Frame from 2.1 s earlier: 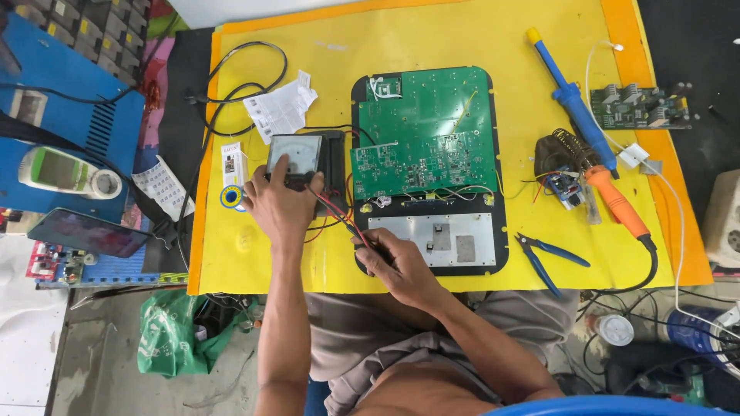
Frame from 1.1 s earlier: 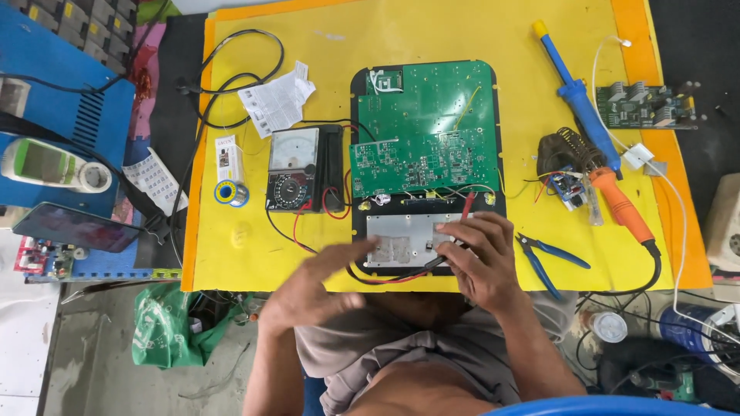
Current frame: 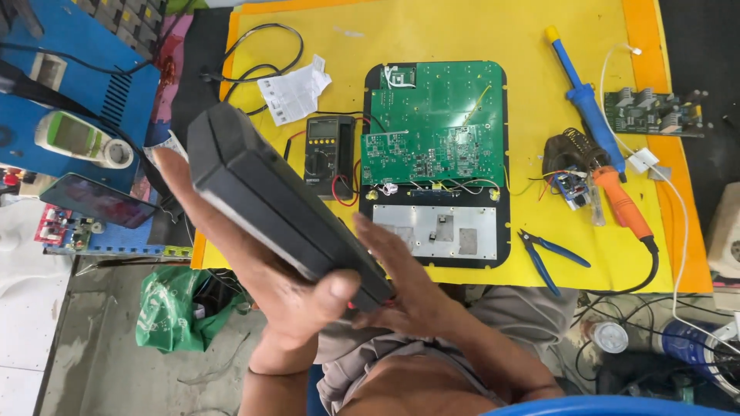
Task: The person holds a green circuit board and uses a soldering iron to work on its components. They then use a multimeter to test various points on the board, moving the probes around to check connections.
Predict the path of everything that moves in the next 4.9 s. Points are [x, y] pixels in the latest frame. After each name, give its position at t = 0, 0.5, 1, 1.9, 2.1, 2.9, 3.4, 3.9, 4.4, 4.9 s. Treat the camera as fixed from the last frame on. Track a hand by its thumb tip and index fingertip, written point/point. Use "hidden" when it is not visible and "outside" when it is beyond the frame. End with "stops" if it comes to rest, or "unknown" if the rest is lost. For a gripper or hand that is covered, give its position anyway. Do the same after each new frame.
analog multimeter: [283, 202] [109, 143] [307, 137] [306, 154] stops
narrow green circuit board: [431, 156] [431, 156] [431, 156] [429, 155] [431, 157] [437, 211] [435, 210] [436, 205] [435, 189] [436, 167]
red test probe: [422, 293] [417, 309] [529, 249] [500, 154] [505, 158] [502, 225] [503, 219] [503, 213] [507, 194] [508, 163]
black test probe: [432, 299] [427, 317] [540, 253] [507, 162] [512, 165] [508, 230] [509, 226] [508, 221] [512, 202] [514, 171]
left hand: [353, 283]/[164, 166] [50, 140]/[4, 131] [342, 151]/[261, 121] [369, 159]/[355, 150] [370, 162]/[361, 154] [373, 204]/[371, 197] [374, 213]/[375, 215] [375, 203]/[376, 207] [368, 192]/[371, 193] [375, 174]/[370, 163]
right hand: [354, 328]/[358, 232] [409, 329]/[396, 317] [524, 240]/[529, 242] [489, 160]/[487, 171] [493, 162]/[490, 173] [500, 222]/[493, 241] [498, 216]/[492, 226] [497, 212]/[492, 226] [501, 192]/[495, 208] [501, 163]/[496, 180]

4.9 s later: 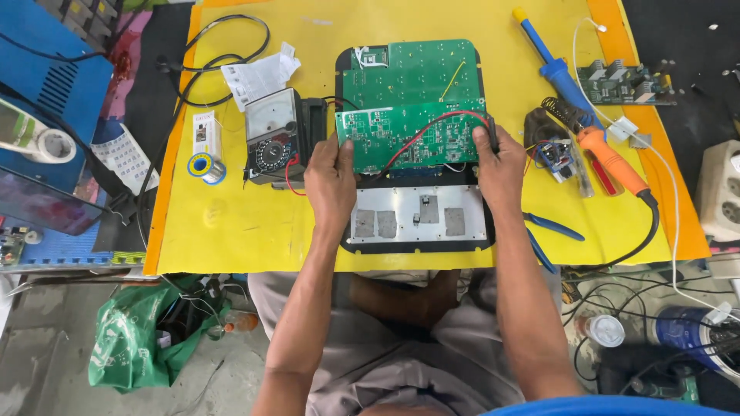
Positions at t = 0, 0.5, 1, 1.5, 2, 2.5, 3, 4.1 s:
narrow green circuit board: [412, 135] [413, 134] [413, 134] [411, 128] [419, 114] [419, 114] [419, 114] [412, 118]
red test probe: [487, 127] [484, 137] [479, 124] [481, 120] [473, 113] [363, 95] [378, 111] [330, 110]
black test probe: [494, 135] [490, 144] [488, 130] [488, 124] [482, 109] [477, 119] [459, 148] [479, 117]
left hand: [346, 146]/[340, 137] [353, 135]/[340, 126] [362, 133]/[337, 125] [365, 135]/[344, 117] [416, 117]/[429, 89] [362, 86]/[363, 71] [375, 113]/[380, 93] [327, 103]/[332, 90]
right hand: [480, 127]/[476, 148] [477, 132]/[475, 141] [477, 126]/[485, 145] [475, 119]/[474, 137] [468, 97]/[445, 65] [455, 110]/[461, 60] [452, 151]/[438, 112] [467, 108]/[470, 76]

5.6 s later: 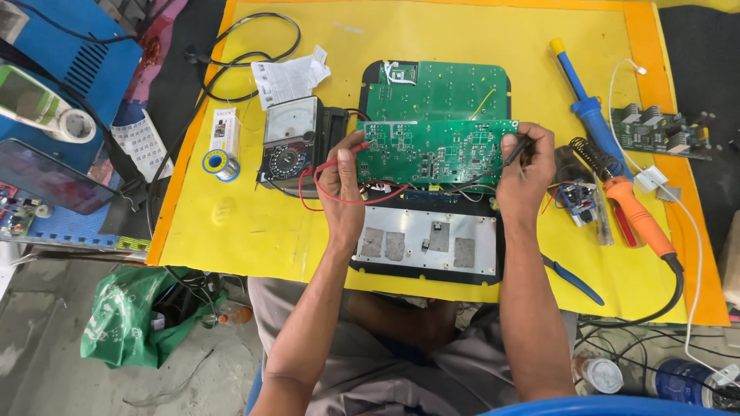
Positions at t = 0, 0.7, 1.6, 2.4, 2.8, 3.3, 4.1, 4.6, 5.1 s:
red test probe: [347, 154] [363, 163] [399, 160] [407, 159] [406, 164] [406, 165] [408, 172] stops
black test probe: [517, 150] [515, 151] [509, 151] [478, 185] [467, 193] [473, 145] [469, 199] [464, 197] [463, 195]
left hand: [343, 151]/[361, 132] [377, 164]/[376, 150] [416, 157]/[414, 146] [428, 161]/[429, 151] [425, 167]/[428, 157] [425, 168]/[426, 159] [428, 173]/[430, 166] stops
right hand: [509, 134]/[517, 130] [507, 137]/[515, 131] [507, 137]/[512, 130] [462, 167]/[459, 150] [453, 182]/[456, 173] [460, 147]/[462, 135] [452, 189]/[459, 179] stops

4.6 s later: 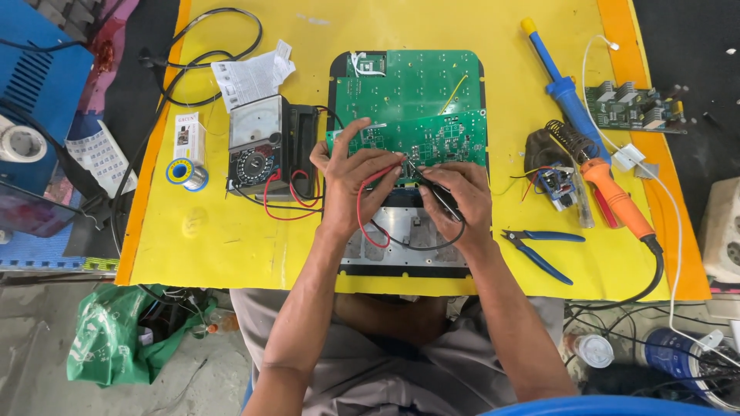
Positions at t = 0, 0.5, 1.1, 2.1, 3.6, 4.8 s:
narrow green circuit board: [413, 144] [410, 145] [408, 144] [410, 143] [407, 146] [399, 152]
red test probe: [382, 173] [381, 175] [379, 175] [374, 168] [376, 173] [337, 151]
black test probe: [437, 192] [436, 190] [438, 191] [439, 190] [431, 187] [465, 145]
left hand: [402, 167]/[404, 159] [400, 166]/[404, 160] [398, 165]/[404, 159] [394, 163]/[398, 155] [396, 167]/[401, 159] [352, 146]/[353, 137]
right hand: [423, 183]/[425, 171] [424, 183]/[426, 173] [424, 182]/[427, 172] [423, 182]/[429, 170] [419, 180]/[422, 168] [448, 129]/[446, 111]

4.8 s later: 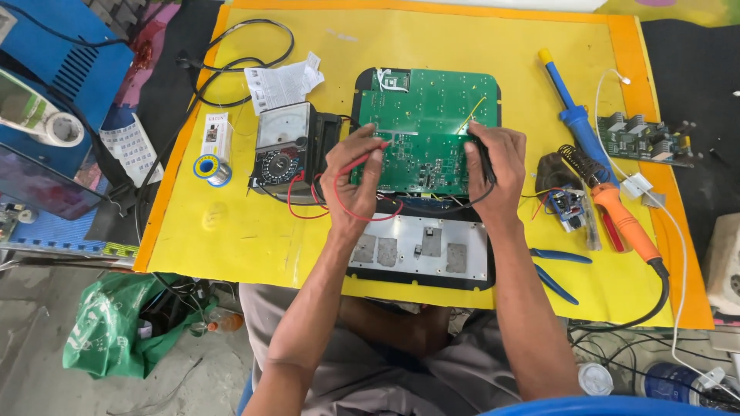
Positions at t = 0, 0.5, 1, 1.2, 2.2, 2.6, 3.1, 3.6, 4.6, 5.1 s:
narrow green circuit board: [422, 162] [435, 168] [433, 180] [433, 196] [426, 213] stops
red test probe: [365, 156] [351, 145] [342, 155] [338, 165] [354, 233] [357, 248] [361, 277] [344, 265] [376, 263] [217, 234]
black test probe: [484, 159] [514, 180] [541, 207] [540, 218] [508, 253] [454, 294] [426, 298] [413, 303] [433, 277] [435, 262]
small black electronic component: [417, 248] [417, 248] [417, 248] [417, 248] hidden hidden hidden hidden hidden [235, 215]
left hand: [380, 153]/[382, 144] [355, 141]/[365, 130] [331, 151]/[348, 141] [322, 161]/[342, 152] [358, 237]/[365, 222] [366, 248]/[365, 231] [375, 284]/[388, 263] [359, 268]/[365, 254] [395, 265]/[396, 253] [230, 222]/[229, 220]
right hand: [469, 143]/[469, 127] [506, 160]/[511, 135] [539, 188]/[534, 180] [540, 200]/[535, 206] [492, 244]/[505, 217] [431, 281]/[441, 249] [401, 281]/[408, 263] [391, 290]/[399, 278] [411, 254]/[405, 256] [423, 244]/[437, 230]

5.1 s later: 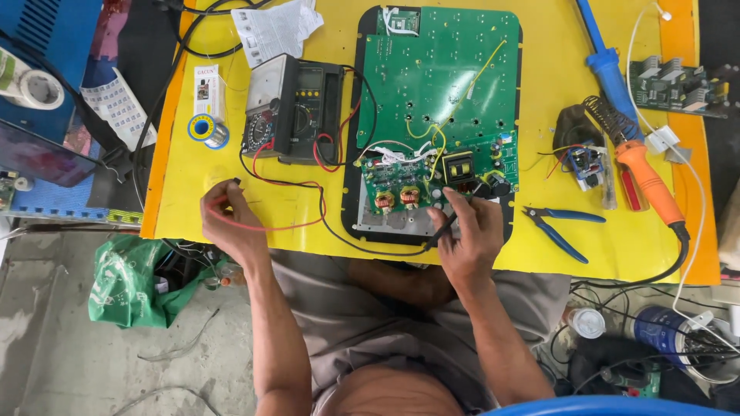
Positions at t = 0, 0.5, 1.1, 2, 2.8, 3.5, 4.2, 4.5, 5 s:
narrow green circuit board: [439, 174] [439, 174] [437, 175] [429, 174] [431, 148] [435, 152] [431, 122] stops
red test probe: [220, 201] [338, 228] [373, 219] [359, 200] [361, 175] [356, 175] [391, 191] [404, 190] [385, 168]
black test probe: [445, 226] [433, 218] [447, 237] [454, 219] [476, 148] [455, 194] [459, 162] [460, 157] [450, 161]
left hand: [231, 189]/[230, 187] [344, 206]/[336, 181] [390, 213]/[384, 192] [377, 185]/[373, 172] [380, 164]/[382, 153] [371, 167]/[374, 156] [399, 196]/[397, 179] [409, 195]/[407, 174] [397, 164]/[396, 149]
right hand: [433, 209]/[448, 194] [424, 197]/[439, 183] [432, 218]/[452, 189] [439, 191]/[443, 178] [461, 131]/[466, 120] [440, 179]/[450, 156] [440, 144]/[432, 138] [453, 139]/[447, 131] [457, 163]/[462, 162]

